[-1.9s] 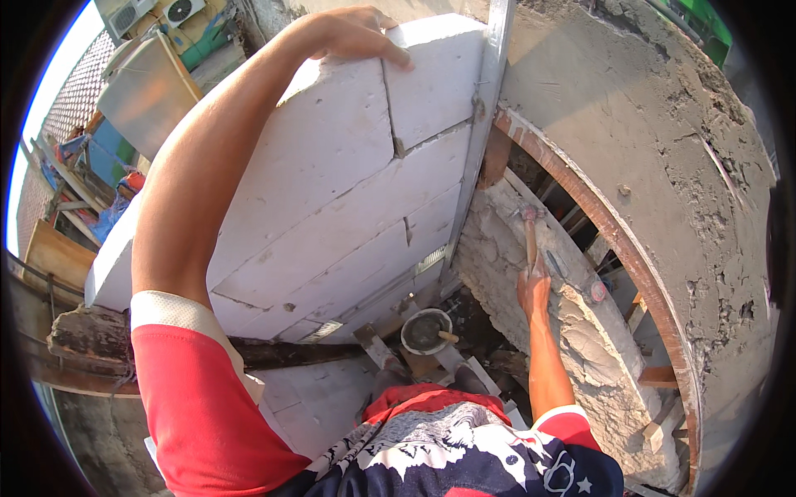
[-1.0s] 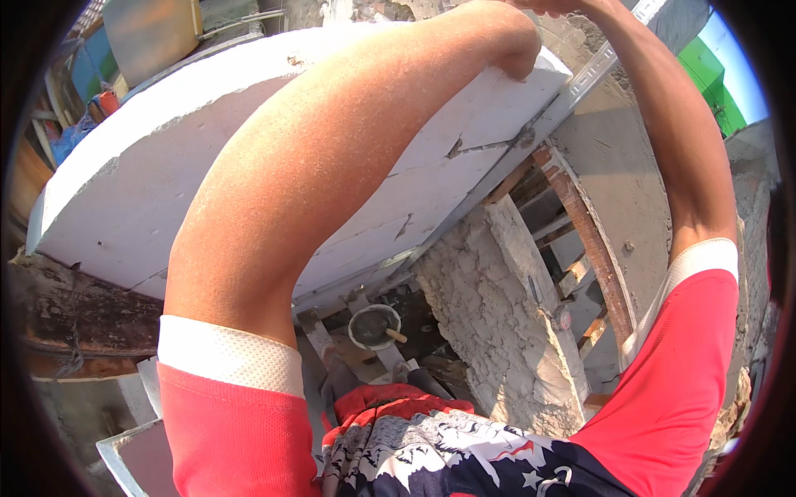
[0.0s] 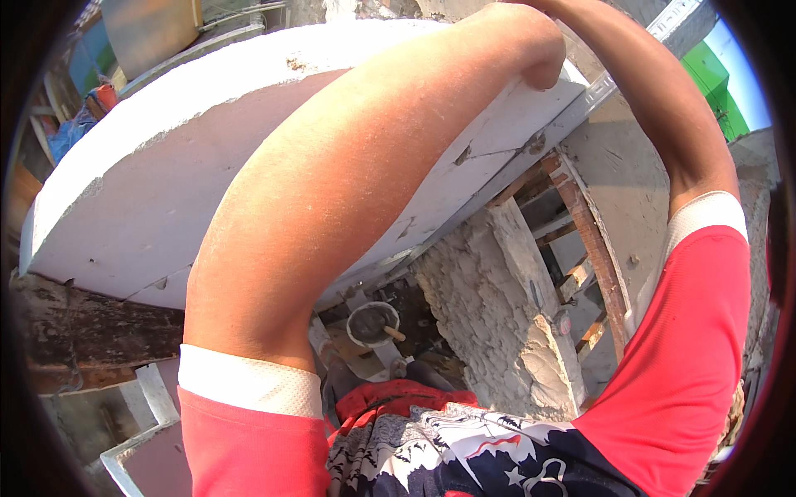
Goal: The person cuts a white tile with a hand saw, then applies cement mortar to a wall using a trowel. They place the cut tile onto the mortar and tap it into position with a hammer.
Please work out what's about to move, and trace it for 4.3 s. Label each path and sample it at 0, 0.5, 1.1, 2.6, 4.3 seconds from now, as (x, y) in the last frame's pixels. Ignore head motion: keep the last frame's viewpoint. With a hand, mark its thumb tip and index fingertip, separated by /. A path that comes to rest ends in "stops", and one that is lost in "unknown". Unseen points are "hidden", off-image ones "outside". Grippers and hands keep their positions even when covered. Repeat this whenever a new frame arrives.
left hand: (525, 66)/(520, 61) (519, 66)/(514, 59) (508, 73)/(475, 42) (510, 71)/(480, 41) (516, 65)/(486, 39)
right hand: (508, 14)/(507, 12) (502, 8)/(505, 6) (669, 81)/(667, 59) (643, 113)/(629, 69) (645, 119)/(630, 99)

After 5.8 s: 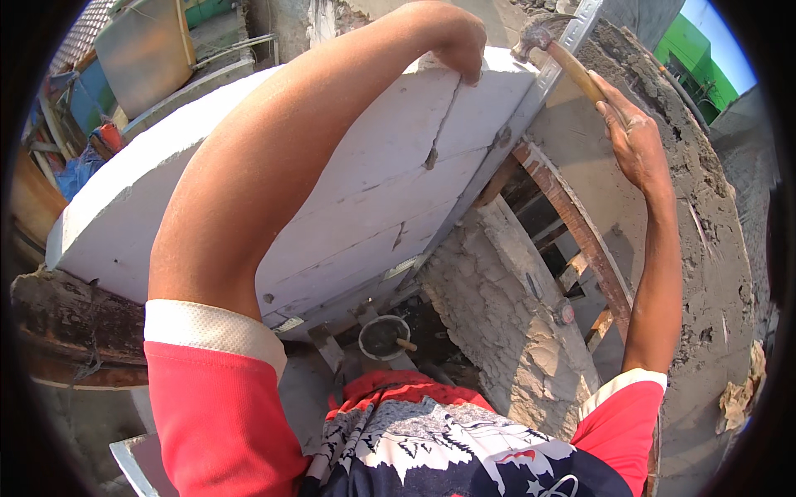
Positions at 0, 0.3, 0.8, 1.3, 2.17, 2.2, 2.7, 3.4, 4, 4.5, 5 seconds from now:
claw hammer with wooden handle: (567, 63) (563, 59) (589, 135) (525, 254) hidden hidden hidden (521, 259) stops
white mortar bucket: (384, 337) (384, 337) (384, 337) (384, 337) (384, 337) (384, 337) (394, 336) (419, 325) (425, 302) (416, 298) (411, 306)
mortar trowel with wooden handle: (402, 343) (402, 343) (402, 343) (402, 343) (402, 343) (402, 343) (399, 351) (446, 335) (444, 353) (524, 228) (568, 83)
left hand: (465, 81)/(450, 63) (468, 82)/(455, 64) (453, 76)/(456, 54) (522, 175)/(546, 146) (355, 369)/(349, 359) (355, 365)/(348, 355) (375, 342)/(372, 340) (404, 331)/(398, 322) (427, 316)/(427, 301) (382, 297)/(384, 289) (380, 302)/(382, 296)
right hand: (599, 104)/(592, 76) (591, 103)/(582, 74) (588, 197)/(597, 168) (523, 280)/(531, 269) (407, 355)/(410, 343) (406, 354)/(409, 343) (404, 359)/(410, 351) (455, 356)/(448, 332) (447, 364)/(442, 351) (554, 297)/(541, 265) (576, 156)/(574, 102)

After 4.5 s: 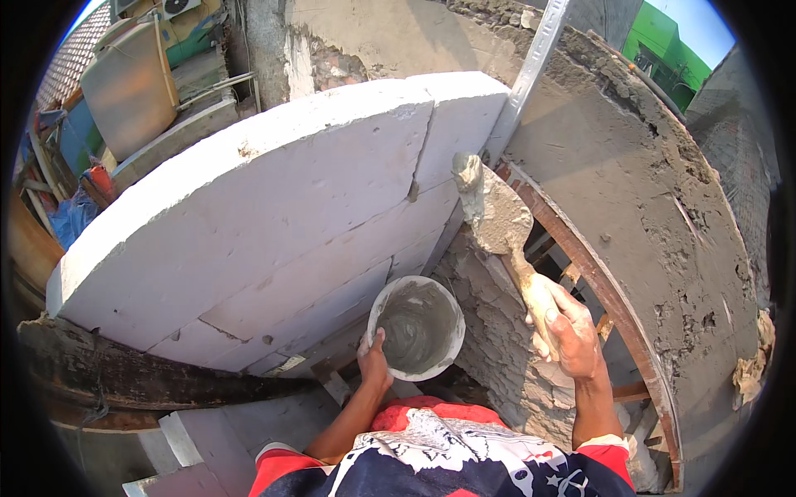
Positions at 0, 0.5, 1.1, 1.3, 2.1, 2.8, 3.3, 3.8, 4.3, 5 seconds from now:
white mortar bucket: (415, 328) (412, 335) (409, 336) (410, 342) (406, 341) (392, 338) (392, 342) (390, 340) (388, 343) (383, 346)
mortar trowel with wooden handle: (512, 248) (540, 97) (493, 42) (481, 28) (475, 41) (480, 7) (504, 5) (506, 8) outside (506, 5)
left hand: (382, 330)/(384, 322) (381, 334)/(382, 328) (379, 333)/(380, 328) (381, 336)/(380, 331) (379, 336)/(379, 331) (367, 336)/(369, 332) (361, 338)/(363, 334) (359, 337)/(361, 335) (358, 341)/(360, 337) (353, 343)/(354, 340)
right hand: (550, 313)/(535, 282) (557, 170)/(549, 116) (546, 41)/(543, 38) (534, 26)/(544, 32) (524, 34)/(535, 42) outside outside outside outside outside

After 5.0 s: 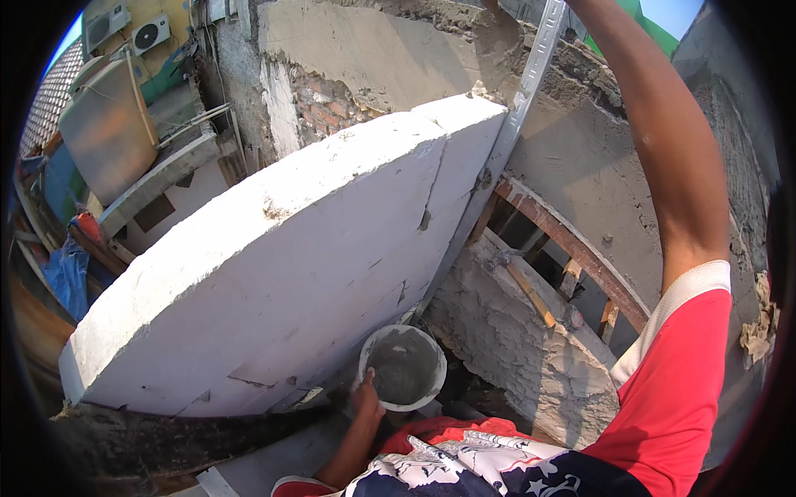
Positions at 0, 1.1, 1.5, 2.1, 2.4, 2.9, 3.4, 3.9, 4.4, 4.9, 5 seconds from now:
white mortar bucket: (402, 368) (399, 369) (399, 369) (401, 367) (406, 369) (398, 376) (397, 381) stops
mortar trowel with wooden handle: (496, 22) (491, 19) (494, 15) (499, 16) (505, 16) (499, 20) (494, 18) (492, 28) (487, 27) (481, 18) (489, 24)
left hand: (370, 369)/(371, 366) (368, 371)/(369, 365) (367, 371)/(367, 367) (370, 368)/(370, 365) (370, 371)/(371, 365) (366, 378)/(368, 372) (366, 383)/(368, 378) (367, 385)/(367, 378) (366, 387)/(364, 380) stops

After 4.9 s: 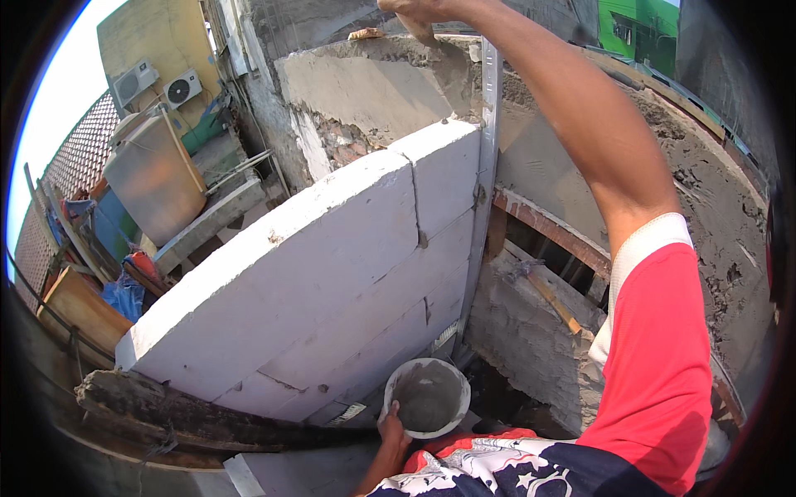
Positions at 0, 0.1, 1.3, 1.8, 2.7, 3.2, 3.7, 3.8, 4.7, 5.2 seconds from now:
white mortar bucket: (427, 398) (428, 398) (421, 402) (438, 387) (408, 381) (413, 400) (420, 392) (420, 391) (437, 387) (438, 388)
mortar trowel with wooden handle: (437, 50) (447, 53) (545, 168) (477, 396) (493, 338) (484, 162) (491, 136) (497, 137) (482, 142) (487, 120)
left hand: (397, 403)/(398, 397) (397, 403)/(398, 398) (392, 413)/(390, 404) (416, 395)/(400, 386) (373, 405)/(370, 388) (381, 418)/(379, 408) (388, 407)/(386, 394) (388, 406)/(386, 394) (404, 397)/(404, 386) (405, 396)/(405, 385)
right hand: (384, 7)/outside (388, 2)/outside (523, 202)/(550, 156) (490, 403)/(492, 383) (537, 366)/(509, 358) (530, 211)/(517, 168) (554, 176)/(535, 138) (552, 180)/(536, 143) (541, 140)/(515, 127) (527, 140)/(521, 129)

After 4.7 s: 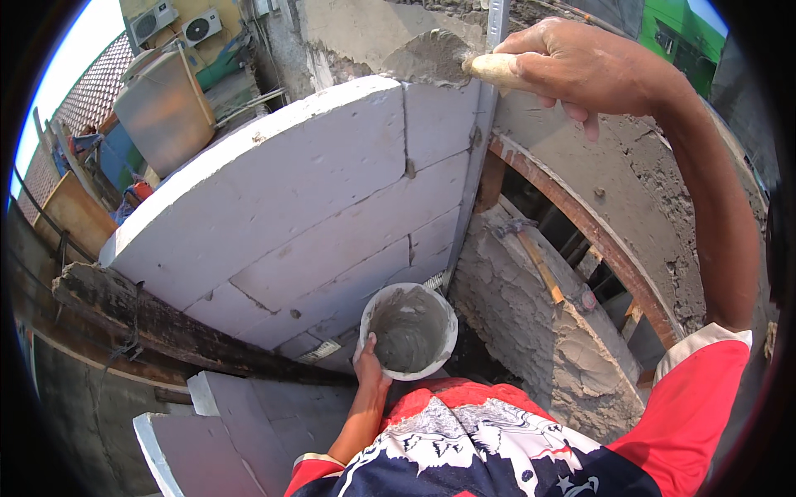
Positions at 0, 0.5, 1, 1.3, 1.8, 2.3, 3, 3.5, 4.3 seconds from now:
white mortar bucket: (408, 331) (410, 332) (405, 336) (403, 339) (405, 343) (401, 337) (409, 324) (372, 316) (387, 334)
mortar trowel with wooden handle: (465, 62) (470, 42) (478, 67) (488, 64) (496, 85) (525, 178) (437, 332) (445, 329) (477, 116)
left hand: (374, 334)/(376, 324) (375, 334)/(377, 324) (371, 337)/(372, 328) (370, 341)/(371, 330) (370, 347)/(372, 335) (364, 341)/(364, 330) (374, 335)/(365, 319) (336, 332)/(337, 319) (352, 339)/(353, 328)
right hand: (521, 62)/(503, 57) (505, 58)/(509, 59) (550, 85)/(521, 55) (560, 90)/(540, 68) (537, 124)/(523, 92) (571, 272)/(551, 215) (467, 355)/(451, 333) (498, 348)/(471, 342) (505, 195)/(500, 148)

